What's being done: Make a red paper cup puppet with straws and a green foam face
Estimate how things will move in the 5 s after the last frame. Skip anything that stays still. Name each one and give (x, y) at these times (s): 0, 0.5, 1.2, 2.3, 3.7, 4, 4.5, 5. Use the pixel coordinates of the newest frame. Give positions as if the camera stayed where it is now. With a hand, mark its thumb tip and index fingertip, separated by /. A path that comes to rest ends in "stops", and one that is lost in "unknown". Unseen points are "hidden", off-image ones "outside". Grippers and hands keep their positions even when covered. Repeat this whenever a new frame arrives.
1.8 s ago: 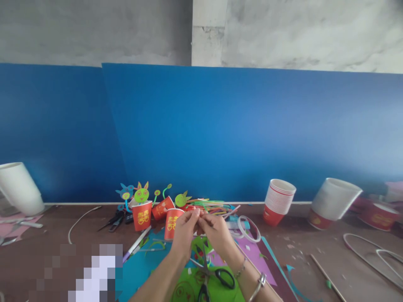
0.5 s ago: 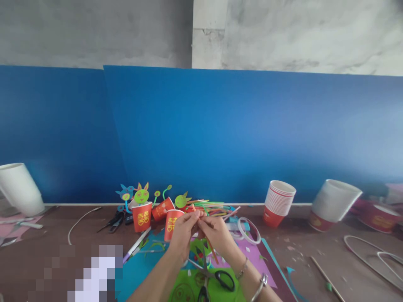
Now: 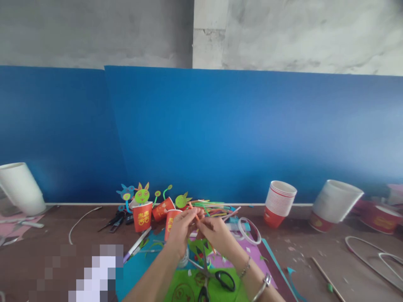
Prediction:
orange straw: (198, 220) (201, 220) (199, 216) (199, 216) (197, 214) (197, 214) (200, 213) (201, 229)

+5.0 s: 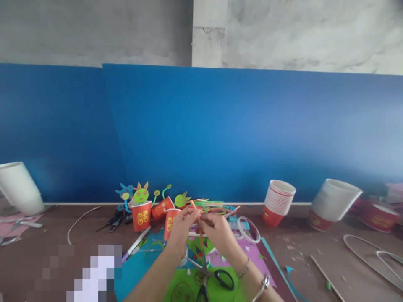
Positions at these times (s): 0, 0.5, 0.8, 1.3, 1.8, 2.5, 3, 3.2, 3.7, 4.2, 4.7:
orange straw: (200, 228) (201, 228) (198, 233) (203, 233) (196, 220) (198, 216) (195, 215) (184, 213) (177, 217) stops
left hand: (200, 210)/(199, 216) (199, 209)/(201, 214) (198, 208)/(199, 214) (202, 212)/(202, 220) (197, 207)/(199, 212) (202, 211)/(201, 223) (192, 203)/(195, 203) (183, 200)/(184, 201) stops
right hand: (197, 218)/(197, 231) (197, 221)/(196, 229) (195, 225)/(193, 230) (197, 220)/(196, 230) (198, 228)/(197, 236) (198, 221)/(200, 233) (201, 221)/(198, 226) (216, 214)/(210, 214) (220, 224)/(212, 225) (211, 214)/(203, 212) (229, 214)/(220, 213)

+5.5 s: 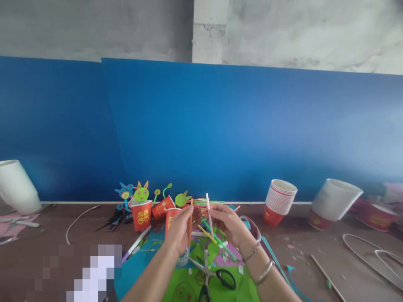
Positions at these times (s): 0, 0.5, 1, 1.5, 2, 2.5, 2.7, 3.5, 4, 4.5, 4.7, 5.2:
orange straw: (190, 225) (197, 230) (200, 231) (193, 227) (190, 226) (187, 213) hidden hidden hidden hidden hidden hidden
pale pink straw: (209, 213) (202, 225) (202, 226) (195, 223) (192, 221) (190, 211) (193, 219) (198, 222) stops
left hand: (196, 206)/(197, 207) (201, 209)/(204, 209) (203, 210)/(205, 211) (195, 209)/(196, 208) (191, 208)/(194, 206) (204, 212)/(199, 206) (209, 217)/(209, 215) (211, 216)/(210, 231) (212, 215)/(211, 232) (209, 213)/(210, 233) stops
right hand: (207, 210)/(207, 213) (198, 222)/(199, 222) (199, 222)/(200, 224) (237, 202)/(234, 207) (225, 221)/(220, 218) (221, 207)/(219, 208) (213, 208)/(212, 209) (209, 204)/(212, 218) (211, 202)/(209, 216) (209, 205)/(207, 220) (207, 207)/(207, 221) (210, 204)/(211, 218)

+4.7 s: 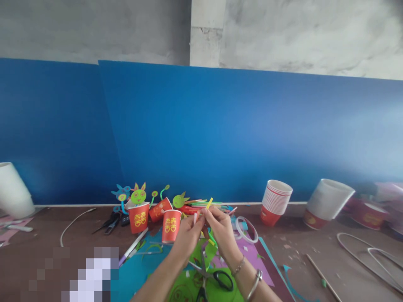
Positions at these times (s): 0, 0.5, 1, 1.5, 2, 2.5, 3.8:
left hand: (204, 213)/(206, 233) (207, 213)/(206, 234) (208, 215)/(203, 232) (205, 212)/(203, 226) stops

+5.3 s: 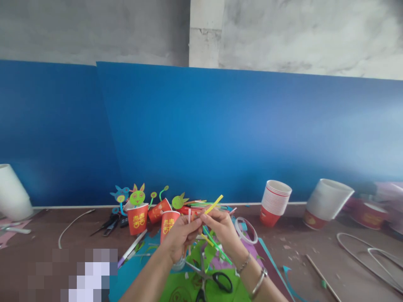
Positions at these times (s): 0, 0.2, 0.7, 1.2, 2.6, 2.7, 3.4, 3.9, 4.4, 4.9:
orange straw: hidden hidden hidden hidden (190, 239) (189, 239) (189, 242) (197, 235) stops
pale pink straw: (190, 220) (189, 220) (191, 220) (190, 225) (193, 233) (192, 233) (192, 230) (197, 230) stops
yellow straw: (208, 211) (208, 213) (205, 216) (206, 212) (207, 216) (207, 216) (206, 217) (200, 232) stops
left hand: (203, 218)/(200, 226) (203, 218)/(199, 226) (203, 216)/(203, 226) (208, 217)/(205, 226) (207, 219)/(208, 227) (206, 217)/(207, 227) (201, 213)/(205, 217) (200, 211)/(202, 212) (203, 212)/(203, 213) (202, 214)/(207, 212)
right hand: (201, 214)/(201, 226) (201, 217)/(199, 226) (204, 208)/(202, 219) (203, 210)/(204, 224) (208, 205)/(208, 216) (207, 206)/(207, 217) (206, 207)/(206, 218) (197, 219)/(198, 230) stops

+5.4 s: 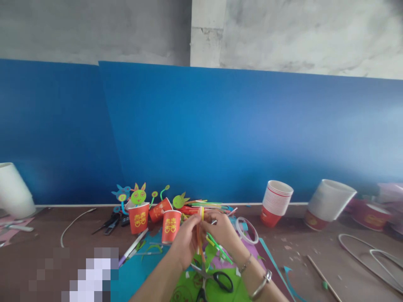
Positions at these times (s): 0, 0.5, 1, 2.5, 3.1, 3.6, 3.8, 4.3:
orange straw: (200, 235) (200, 239) (204, 235) (210, 231) (208, 229) (200, 235) (200, 233) (199, 237)
pale pink straw: (201, 231) (203, 228) (206, 231) (211, 228) (210, 236) (203, 235) (200, 235) (199, 239)
yellow straw: (203, 232) (201, 235) (206, 236) (211, 233) (208, 238) (200, 244) (201, 248) (202, 244)
left hand: (203, 214)/(205, 217) (208, 216)/(210, 216) (211, 219)/(214, 221) (206, 225)/(207, 221) (204, 226)/(204, 223) (212, 228)/(214, 235) (210, 233)/(213, 233) (212, 228)/(214, 234)
right hand: (199, 220)/(203, 231) (205, 211)/(203, 219) (206, 210)/(206, 220) (212, 205)/(212, 215) (207, 210)/(210, 220) (202, 215)/(198, 209) stops

